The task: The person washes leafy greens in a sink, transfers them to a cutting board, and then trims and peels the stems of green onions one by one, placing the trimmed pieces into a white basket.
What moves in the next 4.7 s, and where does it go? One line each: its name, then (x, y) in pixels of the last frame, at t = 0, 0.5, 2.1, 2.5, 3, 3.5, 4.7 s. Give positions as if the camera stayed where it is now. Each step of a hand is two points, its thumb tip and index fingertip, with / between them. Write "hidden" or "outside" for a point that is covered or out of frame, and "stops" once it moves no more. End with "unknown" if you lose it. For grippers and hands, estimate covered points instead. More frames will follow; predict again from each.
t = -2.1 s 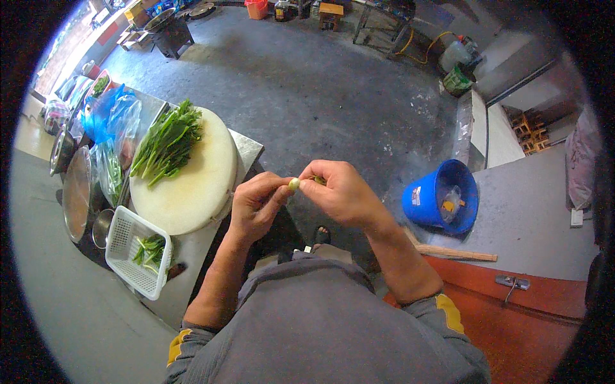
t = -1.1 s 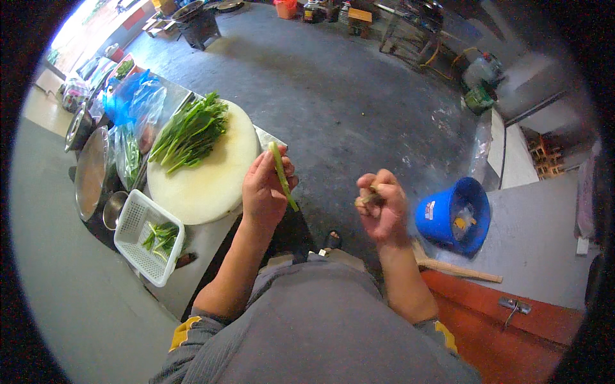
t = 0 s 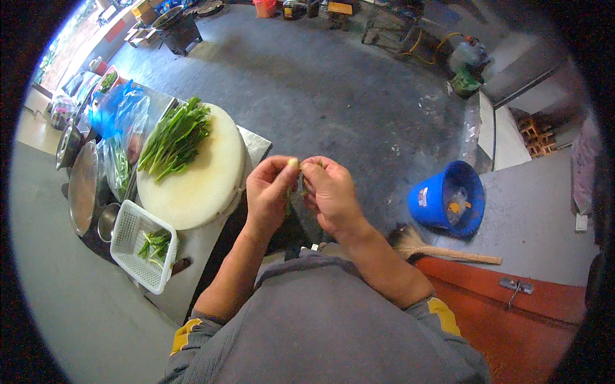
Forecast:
green vegetable stalk: (290, 182) (262, 167) (282, 199) (290, 199) (287, 199) (283, 174) (316, 185)
bunch of thin stalk peels: (305, 190) (321, 188) (289, 219) (304, 196) (325, 176) (287, 184) hidden
left hand: (292, 162)/(296, 160) (234, 144)/(247, 139) (281, 156)/(285, 165) (287, 165)/(293, 173) (286, 166)/(293, 175) (276, 158)/(284, 161) (312, 163)/(320, 161)
right hand: (305, 163)/(302, 165) (339, 175)/(335, 177) (285, 222)/(295, 218) (302, 194)/(309, 193) (326, 153)/(323, 162) (285, 188)/(294, 192) (529, 182)/(530, 181)

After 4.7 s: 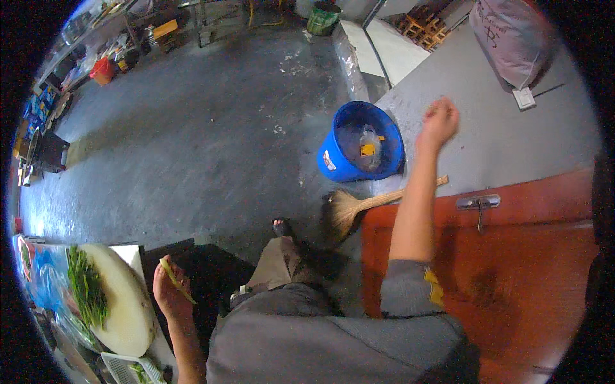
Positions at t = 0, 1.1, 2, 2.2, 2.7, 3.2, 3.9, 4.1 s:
green vegetable stalk: (177, 282) (185, 216) (190, 223) (189, 226) (173, 240) (161, 247) (173, 244) (167, 224)
left hand: (159, 268)/(167, 255) (188, 224)/(183, 210) (191, 229)/(192, 219) (186, 229)/(193, 218) (153, 229)/(159, 217) (136, 238)/(140, 224) (159, 230)/(164, 219) (165, 231)/(166, 220)
right hand: (434, 100)/(436, 98) (188, 214)/(195, 212) (194, 219)/(199, 221) (193, 218)/(198, 224) (193, 237)/(193, 239) (219, 242)/(223, 240) (171, 228)/(175, 223) (170, 226)/(177, 219)

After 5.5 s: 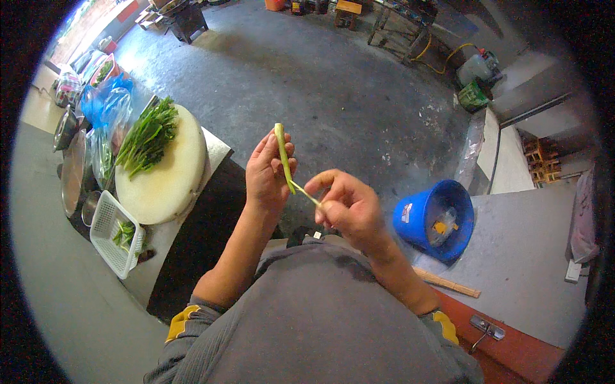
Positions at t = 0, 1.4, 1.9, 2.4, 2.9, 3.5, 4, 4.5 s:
green vegetable stalk: (284, 158) (313, 160) (308, 154) (301, 164) (279, 153) (303, 172) (312, 165) (313, 163)
bunch of thin stalk peels: (310, 197) hidden hidden (308, 150) (302, 174) (328, 183) (327, 184) hidden
left hand: (270, 137)/(280, 129) (310, 167)/(313, 158) (305, 156)/(310, 150) (291, 142)/(301, 142) (260, 127)/(271, 126) (292, 140)/(309, 140) (311, 156)/(317, 153) (304, 140)/(314, 141)
right hand: (329, 200)/(331, 202) (317, 158)/(317, 165) (317, 147)/(313, 154) (310, 150)/(312, 152) (317, 177)/(319, 180) (329, 157)/(326, 150) (322, 154)/(322, 159) (322, 152)/(325, 151)

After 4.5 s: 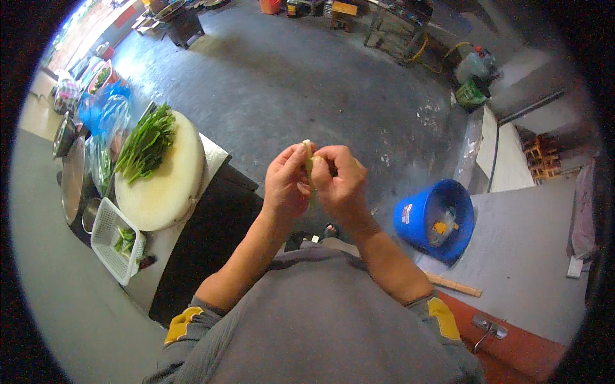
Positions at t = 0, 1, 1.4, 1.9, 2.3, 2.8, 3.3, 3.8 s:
green vegetable stalk: (309, 168) (292, 168) (294, 177) (296, 171) (295, 183) (295, 192) (307, 193) (360, 201)
bunch of thin stalk peels: hidden hidden hidden hidden (305, 186) (356, 147) (533, 190) hidden
left hand: (299, 145)/(310, 146) (275, 136)/(288, 135) (287, 143)/(299, 148) (293, 143)/(303, 149) (291, 149)/(307, 156) (294, 156)/(310, 162) (306, 161)/(321, 160) (361, 177)/(363, 173)
right hand: (318, 157)/(321, 156) (305, 203)/(306, 199) (297, 211)/(301, 210) (296, 206)/(303, 206) (316, 181)/(317, 185) (372, 143)/(369, 146) (541, 197)/(538, 197) (474, 201)/(472, 199)

